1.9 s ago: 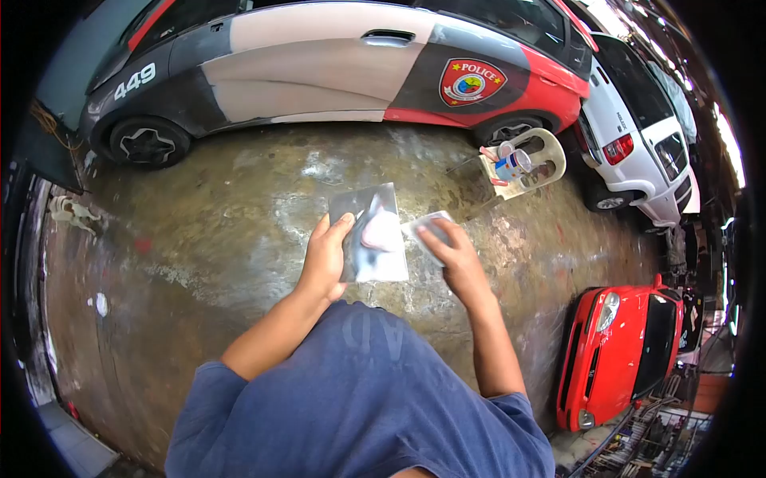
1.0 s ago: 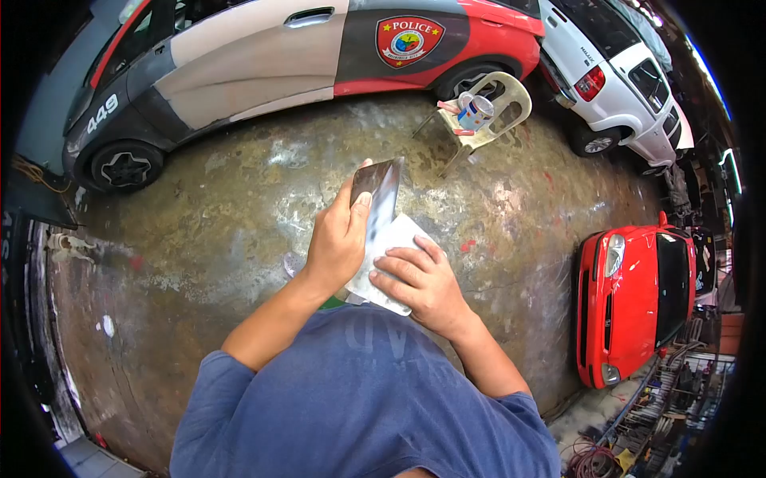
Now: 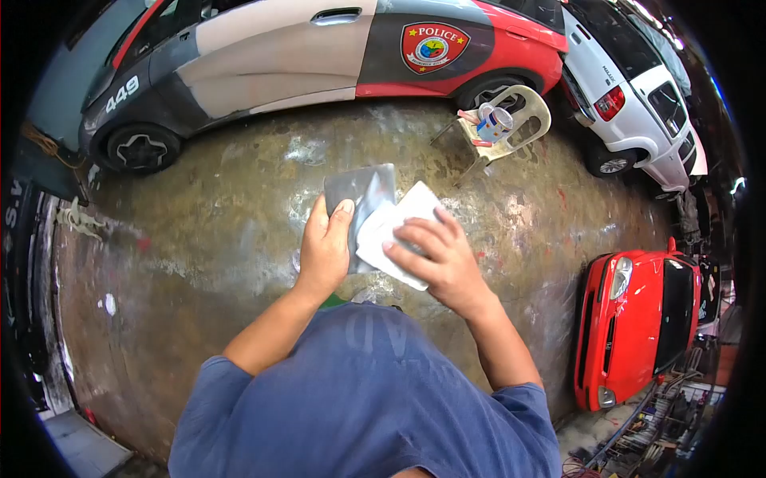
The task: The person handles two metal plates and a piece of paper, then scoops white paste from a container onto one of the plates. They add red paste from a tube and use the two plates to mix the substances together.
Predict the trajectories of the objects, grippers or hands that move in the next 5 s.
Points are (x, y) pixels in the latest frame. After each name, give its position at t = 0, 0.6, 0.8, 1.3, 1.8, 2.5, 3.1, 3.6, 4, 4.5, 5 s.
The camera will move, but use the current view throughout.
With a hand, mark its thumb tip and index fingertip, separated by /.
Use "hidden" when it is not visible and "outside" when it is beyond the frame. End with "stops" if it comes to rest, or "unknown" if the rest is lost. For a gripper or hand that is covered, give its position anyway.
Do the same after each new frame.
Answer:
large metal mixing plate: (361, 215) (369, 173) (377, 202) (373, 223) (368, 221) (395, 217) (392, 219) (374, 192) (373, 230) (375, 219) (370, 184)
metal spreader plate: (403, 235) (399, 256) (405, 258) (452, 225) (446, 215) (436, 265) (414, 240) (410, 265) (432, 240) (432, 239) (398, 267)
left hand: (346, 204)/(353, 192) (357, 169)/(357, 143) (359, 186)/(370, 179) (349, 201)/(375, 201) (348, 199)/(361, 198) (380, 204)/(388, 192) (385, 212)/(390, 203) (366, 184)/(366, 173) (355, 216)/(364, 210) (363, 203)/(372, 197) (357, 185)/(360, 171)
right hand: (418, 260)/(401, 249) (405, 281)/(391, 265) (402, 286)/(390, 269) (451, 242)/(458, 215) (443, 237)/(450, 197) (436, 270)/(437, 247) (420, 265)/(403, 250) (414, 290)/(403, 272) (437, 258)/(423, 240) (436, 261)/(418, 245) (405, 294)/(388, 279)

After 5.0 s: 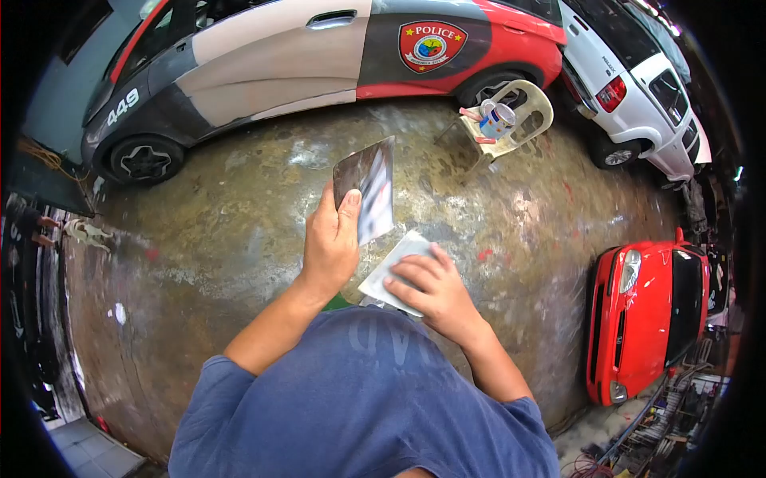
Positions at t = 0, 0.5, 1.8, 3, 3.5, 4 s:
large metal mixing plate: (367, 191) (374, 234) (371, 237) (374, 217) (365, 221) (370, 210)
metal spreader plate: (400, 272) (458, 235) (424, 243) (407, 272) (430, 231) (389, 270)
left hand: (354, 193)/(358, 178) (357, 218)/(365, 208) (353, 225)/(362, 216) (357, 208)/(366, 197) (348, 209)/(355, 195) (359, 206)/(357, 173)
right hand: (408, 299)/(390, 285) (456, 254)/(438, 235) (428, 268)/(414, 249) (406, 292)/(394, 274) (435, 258)/(418, 241) (396, 292)/(381, 280)

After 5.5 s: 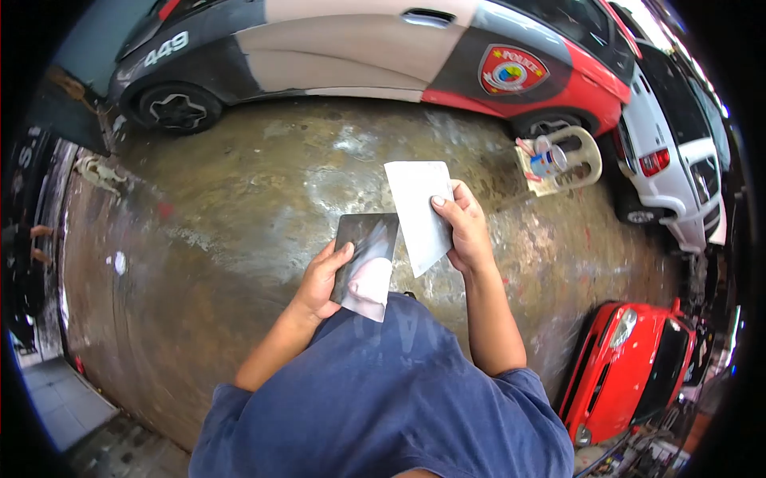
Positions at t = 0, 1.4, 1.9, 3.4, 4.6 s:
large metal mixing plate: (365, 264) (279, 159) (263, 165) (274, 167) (290, 168)
metal spreader plate: (421, 213) (380, 121) (329, 169) (352, 154) (329, 129)
left hand: (350, 244)/(364, 234) (259, 148)/(276, 142) (243, 161)/(254, 154) (255, 158)/(272, 151) (269, 155)/(281, 153)
right hand: (434, 198)/(433, 185) (383, 139)/(393, 114) (360, 189)/(316, 163) (357, 178)/(355, 148) (349, 145)/(316, 128)

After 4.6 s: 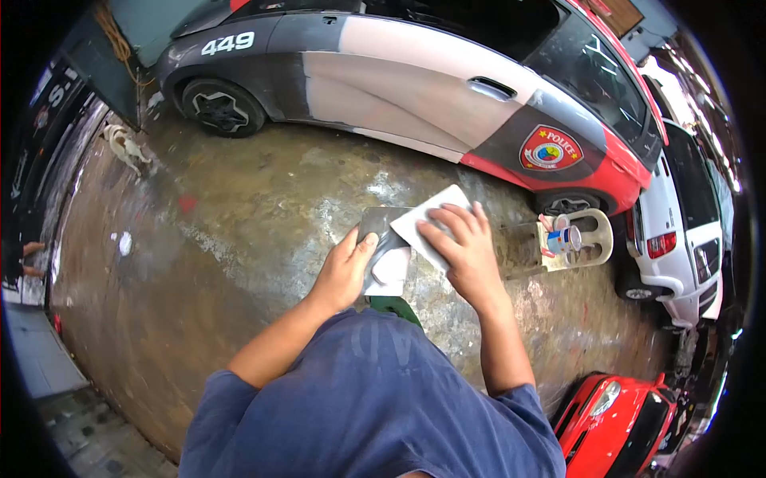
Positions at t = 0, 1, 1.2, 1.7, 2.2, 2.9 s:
large metal mixing plate: (383, 251) (346, 229) (332, 213) (404, 138) (448, 140) (435, 161)
metal spreader plate: (433, 227) (433, 268) (472, 256) (469, 182) (445, 175) (446, 180)
left hand: (367, 234)/(373, 230) (320, 214)/(324, 212) (298, 201)/(322, 194) (391, 124)/(395, 128) (443, 131)/(443, 136) (433, 156)/(435, 158)
right hand: (446, 246)/(424, 224) (447, 288)/(426, 261) (467, 274)/(473, 254) (471, 189)/(471, 180) (440, 179)/(437, 177) (438, 178)/(435, 176)

